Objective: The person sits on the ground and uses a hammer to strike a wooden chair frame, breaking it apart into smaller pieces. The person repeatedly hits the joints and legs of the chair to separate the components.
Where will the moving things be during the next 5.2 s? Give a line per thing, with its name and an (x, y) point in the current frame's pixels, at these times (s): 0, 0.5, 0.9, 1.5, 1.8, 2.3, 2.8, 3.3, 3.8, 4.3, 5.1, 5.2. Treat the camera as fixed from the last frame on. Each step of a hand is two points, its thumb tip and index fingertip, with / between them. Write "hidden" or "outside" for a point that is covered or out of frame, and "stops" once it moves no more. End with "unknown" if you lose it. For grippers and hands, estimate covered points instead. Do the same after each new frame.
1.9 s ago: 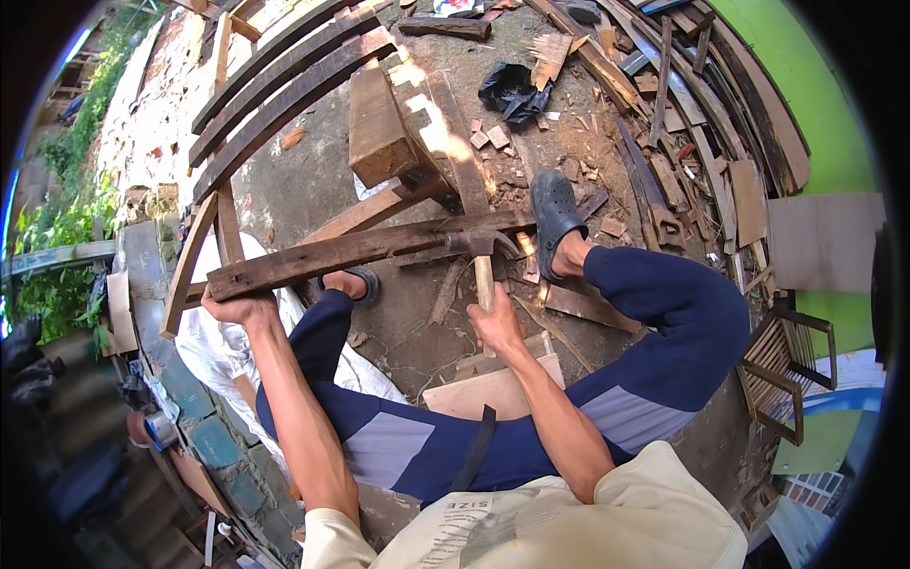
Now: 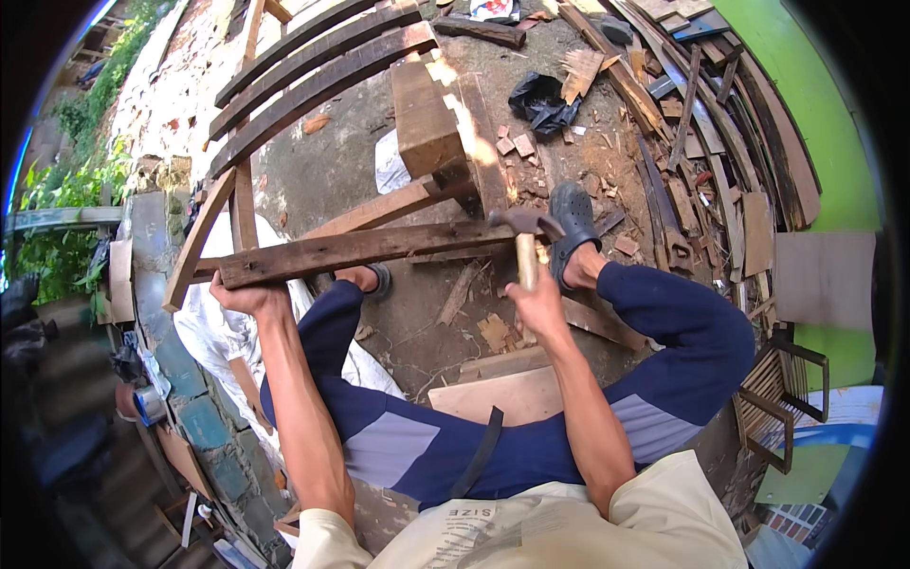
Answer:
claw hammer with wooden handle: (526, 255) (557, 224) (495, 245) (688, 234) (609, 245) (622, 240) (711, 218) (690, 199) (673, 191) (672, 222) (617, 270) (618, 254)
long dark wooden beam: (381, 245) (384, 236) (379, 226) (494, 228) (566, 238) (566, 209) (522, 206) (510, 207) (458, 210) (435, 212) (404, 257) (402, 259)
left hand: (215, 276)/(230, 256) (212, 265)/(231, 245) (210, 254)/(230, 235) (373, 127)/(404, 126) (513, 104)/(520, 105) (512, 67)/(514, 70) (451, 95)/(460, 94) (383, 118)/(413, 106) (282, 159)/(325, 139) (242, 194)/(279, 160) (226, 303)/(238, 284) (230, 309)/(241, 292)
right hand: (514, 279)/(524, 272) (533, 253)/(546, 242) (485, 284)/(501, 270) (641, 291)/(679, 250) (603, 287)/(625, 248) (604, 278)/(623, 245) (650, 243)/(684, 217) (623, 247)/(642, 231) (627, 241)/(637, 235) (636, 259)/(641, 253) (608, 276)/(598, 279) (621, 255)/(604, 255)

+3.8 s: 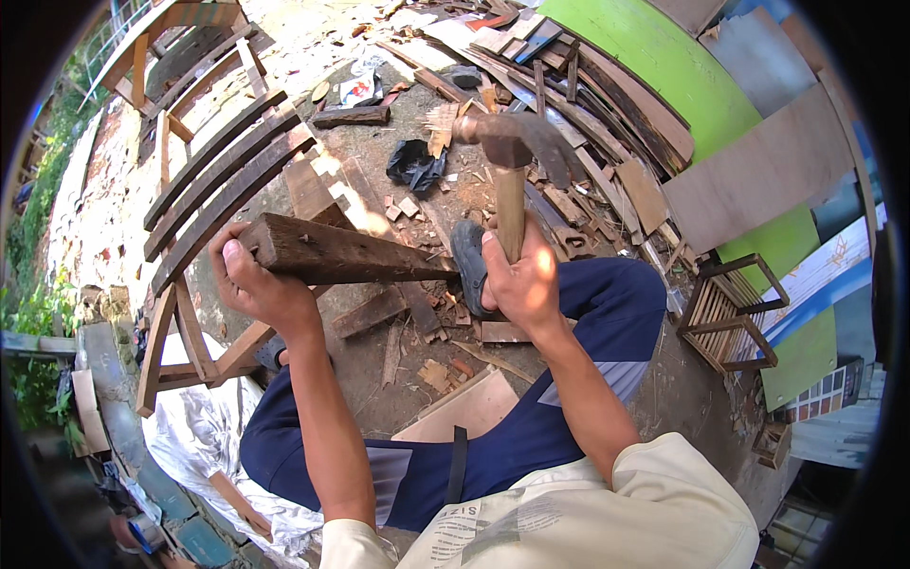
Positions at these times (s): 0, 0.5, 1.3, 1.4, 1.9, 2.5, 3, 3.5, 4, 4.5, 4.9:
claw hammer with wooden handle: (510, 189) (528, 214) (515, 279) (511, 266) (432, 308) (352, 406) (398, 311) (414, 321) (387, 356) (447, 287) (471, 281)
long dark wooden beam: (348, 257) (338, 270) (333, 329) (333, 333) (323, 345) (322, 336) stops
left hand: (226, 246)/(251, 230) (200, 280)/(220, 254) (195, 399)/(202, 380) (199, 408)/(206, 390) (203, 412)/(210, 395) (193, 400)/(201, 382) (185, 395)/(191, 376) (185, 395)/(194, 375) (185, 393)/(194, 370) (177, 394)/(186, 371) (178, 396)/(188, 370)
right hand: (488, 241)/(497, 234) (510, 256)/(514, 250) (509, 287)/(503, 294) (513, 266)/(500, 273) (434, 318)/(432, 330) (376, 432)/(368, 413) (402, 343)/(405, 332) (419, 354)/(420, 345) (406, 382)/(403, 362) (427, 313)/(434, 307) (443, 300)/(449, 299)

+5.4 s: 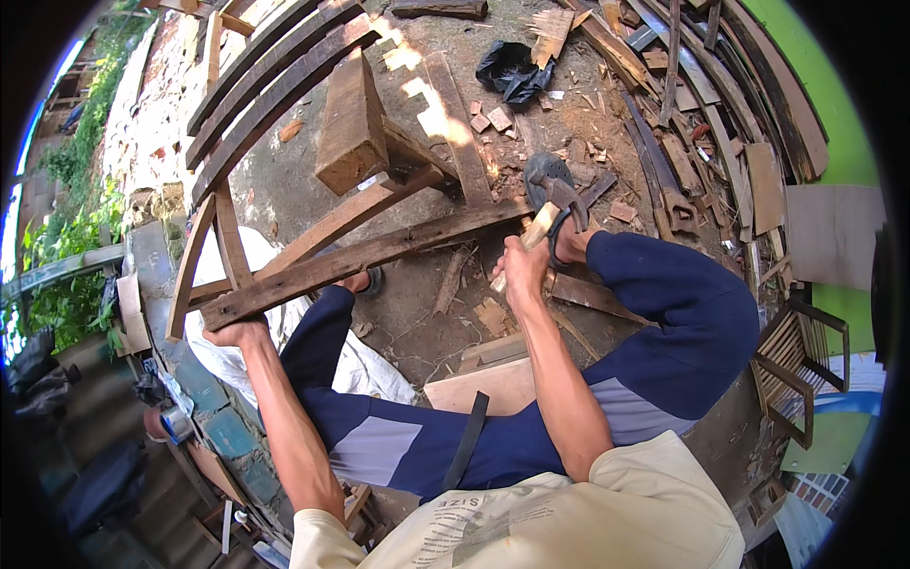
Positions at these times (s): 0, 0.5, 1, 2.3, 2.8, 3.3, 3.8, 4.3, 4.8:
claw hammer with wooden handle: (542, 225) (538, 231) (551, 227) (534, 232) (556, 267) (618, 243) (518, 252) (482, 271) (474, 270)
long dark wooden beam: (367, 253) (360, 256) (321, 272) (301, 339) (305, 318) (319, 281) (333, 264) (351, 262) (356, 258)
left hand: (202, 321)/(211, 292) (201, 325)/(209, 299) (180, 326)/(200, 282) (230, 343)/(238, 307) (215, 307)/(231, 277) (203, 315)/(213, 277) (195, 319)/(212, 284) (194, 329)/(205, 301) (186, 323)/(198, 305)
right hand: (500, 246)/(508, 243) (504, 250)/(513, 249) (538, 273)/(553, 249) (516, 286)/(536, 275) (547, 302)/(563, 287) (611, 238)/(601, 241) (500, 286)/(508, 277) (474, 316)/(482, 305) (467, 306)/(474, 298)

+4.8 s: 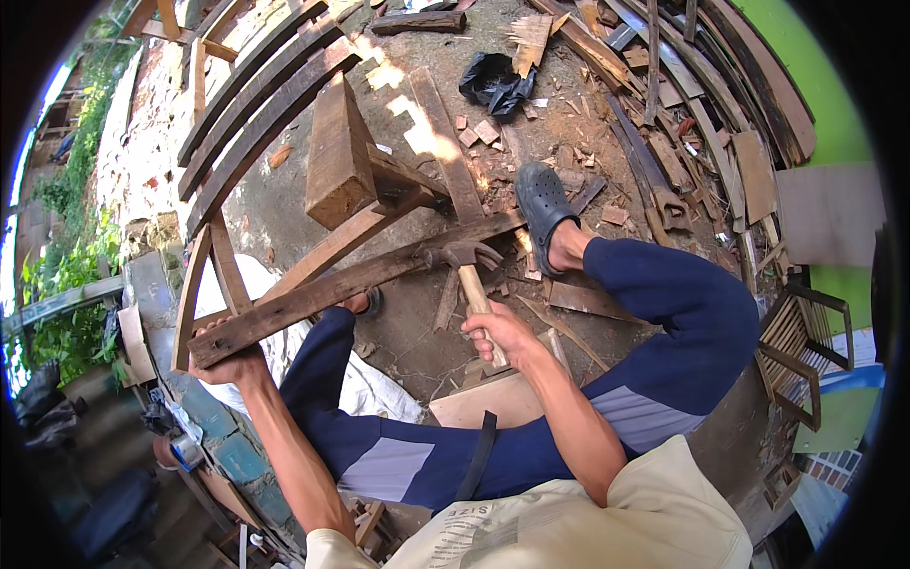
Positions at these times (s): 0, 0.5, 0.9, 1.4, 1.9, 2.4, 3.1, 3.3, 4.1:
claw hammer with wooden handle: (472, 286) (466, 300) (464, 276) (500, 257) (562, 246) (484, 268) (539, 286) (550, 264) (518, 269)
long dark wooden beam: (355, 280) (359, 285) (351, 283) (336, 283) (314, 308) (296, 349) (298, 355) (301, 351) (326, 295)
left hand: (192, 352)/(202, 334) (190, 367)/(200, 345) (186, 356)/(197, 333) (182, 352)/(196, 320) (188, 348)/(202, 303) (218, 355)/(234, 321) (222, 363)/(243, 324) (210, 365)/(229, 321) (197, 344)/(210, 306)
right hand: (467, 321)/(474, 313) (464, 347)/(469, 335) (462, 328)/(468, 316) (486, 300)/(493, 292) (537, 305)/(555, 280) (488, 322)/(506, 291) (515, 315)/(535, 293) (537, 293)/(557, 283) (535, 294)/(507, 292)

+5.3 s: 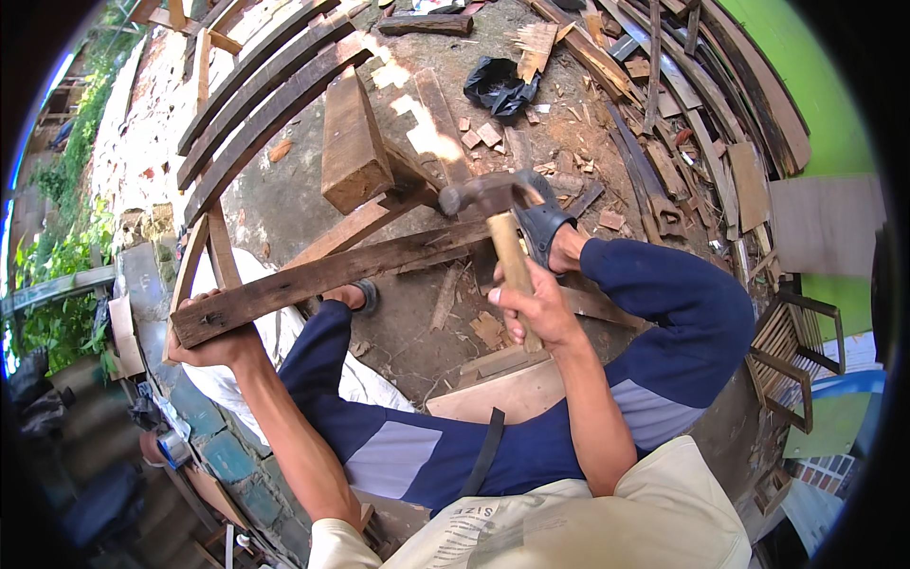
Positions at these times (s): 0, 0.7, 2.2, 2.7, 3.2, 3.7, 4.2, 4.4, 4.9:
claw hammer with wooden handle: (506, 242) (512, 282) (577, 321) (520, 339) (527, 332) (524, 330) (517, 284) (495, 275) (521, 284)
long dark wooden beam: (341, 269) (344, 274) (378, 351) (405, 324) (394, 338) (402, 347) (398, 340) (399, 339) (399, 348)
left hand: (171, 333)/(188, 302) (172, 341)/(188, 309) (229, 356)/(243, 324) (238, 339)/(250, 333) (241, 337)/(234, 343) (253, 342)/(257, 344) (249, 343)/(266, 369) (249, 346)/(261, 375) (248, 350)/(246, 342)
right hand: (492, 298)/(498, 278) (494, 311)/(499, 307) (552, 323)/(553, 325) (500, 349)/(504, 352) (509, 338)/(509, 343) (504, 342)/(510, 345) (493, 324)/(509, 311) (466, 308)/(492, 291) (499, 306)/(510, 305)

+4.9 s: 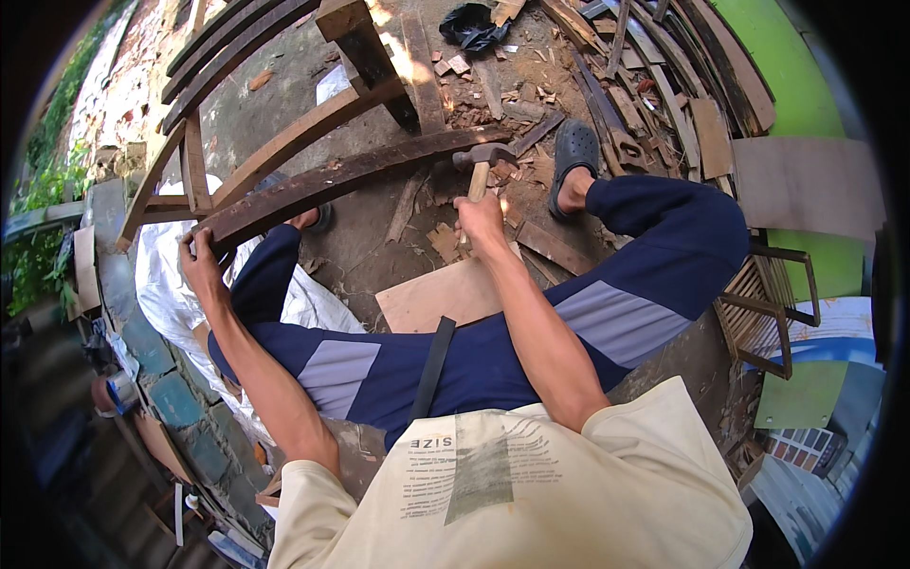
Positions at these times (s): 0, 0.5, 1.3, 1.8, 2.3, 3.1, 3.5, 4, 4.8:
claw hammer with wooden handle: (479, 178) (502, 188) (536, 162) (593, 164) (551, 178) (526, 189) (532, 190) (579, 169) (540, 197)
long dark wooden beam: (353, 171) (366, 215) (428, 193) (473, 169) (453, 191) (440, 186) (442, 169) stops
short dark wooden block: hidden (390, 162) (390, 162) (390, 162) (390, 162) (390, 162) (398, 154) (405, 155) (456, 193)
left hand: (201, 228)/(200, 229) (292, 267)/(264, 254) (355, 278)/(327, 266) (413, 236)/(402, 216) (414, 244)/(416, 231) (411, 236)/(407, 223) (391, 175)/(372, 145) (398, 181)/(377, 158) (467, 206)/(436, 202)
right hand: (457, 198)/(468, 200) (479, 192)/(478, 196) (509, 164)/(507, 166) (570, 172)/(571, 178) (532, 194)/(540, 196) (508, 207)/(513, 209) (515, 209)/(521, 214) (567, 180)/(569, 190) (527, 219)/(532, 223)

